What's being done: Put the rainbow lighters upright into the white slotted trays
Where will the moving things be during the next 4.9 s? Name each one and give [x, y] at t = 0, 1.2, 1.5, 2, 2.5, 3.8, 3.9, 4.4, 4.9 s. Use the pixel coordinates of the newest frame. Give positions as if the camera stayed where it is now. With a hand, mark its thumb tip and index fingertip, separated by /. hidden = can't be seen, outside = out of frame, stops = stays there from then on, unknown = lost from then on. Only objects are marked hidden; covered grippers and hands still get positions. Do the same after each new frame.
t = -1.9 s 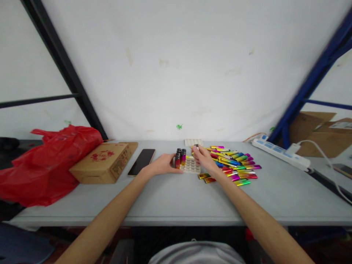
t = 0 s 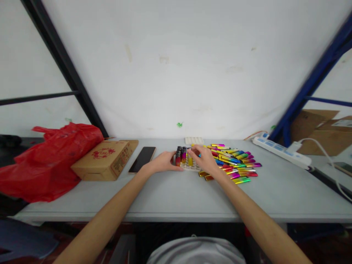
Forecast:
magenta-gold lighter: [218, 145] hidden hidden [218, 146] [215, 134] [197, 153] [197, 152] [198, 153] [191, 160]
right hand: [188, 150]/[191, 155] [207, 144]/[206, 146] [217, 141]/[215, 140] [218, 146]/[216, 146] [213, 132]/[213, 135] [191, 151]/[197, 160] [191, 150]/[197, 159] [191, 150]/[196, 158] [187, 156]/[192, 161]

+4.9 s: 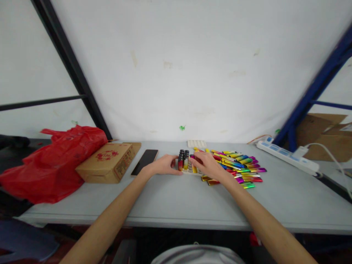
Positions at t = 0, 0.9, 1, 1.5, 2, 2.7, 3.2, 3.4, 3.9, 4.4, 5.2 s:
magenta-gold lighter: [194, 164] [186, 164] [186, 164] stops
blue-gold lighter: hidden [202, 159] [202, 159] [201, 157] [203, 147] [203, 153] [201, 152] [197, 157] [191, 157] stops
silver-gold lighter: hidden hidden hidden [192, 159] [192, 159] [192, 159] [192, 159] [192, 159] [195, 158] [197, 158] [209, 147]
right hand: [190, 159]/[195, 165] [201, 153]/[203, 157] [204, 154]/[205, 155] [203, 160]/[205, 158] [200, 148]/[202, 149] [196, 150]/[202, 161] [195, 150]/[194, 157] [194, 151]/[196, 158] [188, 158]/[192, 160] [195, 158]/[194, 156] [204, 146]/[206, 148]

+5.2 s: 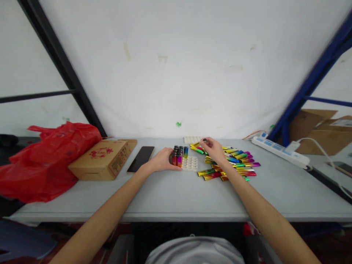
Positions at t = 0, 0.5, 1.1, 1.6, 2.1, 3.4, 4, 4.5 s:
silver-gold lighter: [205, 143] [200, 145] [196, 149] [191, 154] [187, 155] stops
right hand: [201, 142]/[202, 144] [197, 140]/[196, 144] [192, 146]/[198, 155] [189, 150]/[193, 156] [186, 154]/[189, 155] [201, 139]/[200, 144] [194, 144]/[200, 154] unknown

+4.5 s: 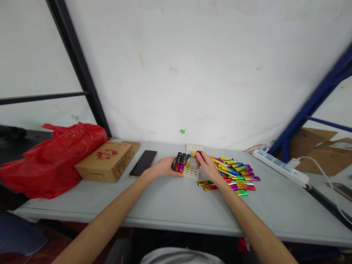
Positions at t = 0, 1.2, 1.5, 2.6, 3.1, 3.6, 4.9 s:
green-gold lighter: hidden hidden [200, 158] [206, 155] [202, 158] [199, 158] [187, 165]

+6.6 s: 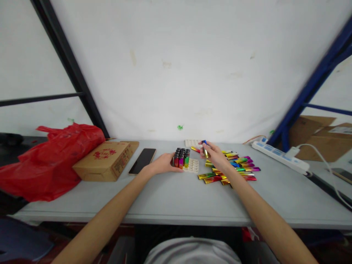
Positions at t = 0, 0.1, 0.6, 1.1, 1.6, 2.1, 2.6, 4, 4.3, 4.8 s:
blue-gold lighter: [205, 148] [203, 151] [198, 156] [198, 152] [191, 162] [186, 164] stops
silver-gold lighter: hidden hidden hidden hidden hidden hidden [221, 153] [205, 152] stops
right hand: [202, 145]/[200, 146] [199, 146]/[197, 149] [192, 154]/[198, 163] [193, 152]/[193, 154] [187, 161]/[194, 167] [188, 160]/[194, 163] [215, 155]/[216, 155] [203, 143]/[205, 156] [204, 147]/[207, 156] [202, 145]/[203, 156]

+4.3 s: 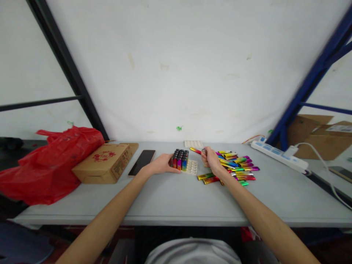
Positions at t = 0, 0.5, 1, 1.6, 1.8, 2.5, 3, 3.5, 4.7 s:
silver-gold lighter: [205, 153] [203, 154] [194, 156] [191, 158] [191, 158] [191, 157] [191, 157] [191, 157] hidden
red-gold lighter: [196, 150] [196, 150] [196, 150] [196, 150] [196, 150] [196, 150] [204, 149] [201, 154] [191, 159]
right hand: [203, 148]/[206, 157] [201, 146]/[202, 157] [193, 153]/[194, 154] [190, 158]/[189, 155] [199, 150]/[196, 150] [200, 152]/[198, 151] [204, 139]/[203, 143] [199, 148]/[202, 157] [191, 157]/[194, 160]

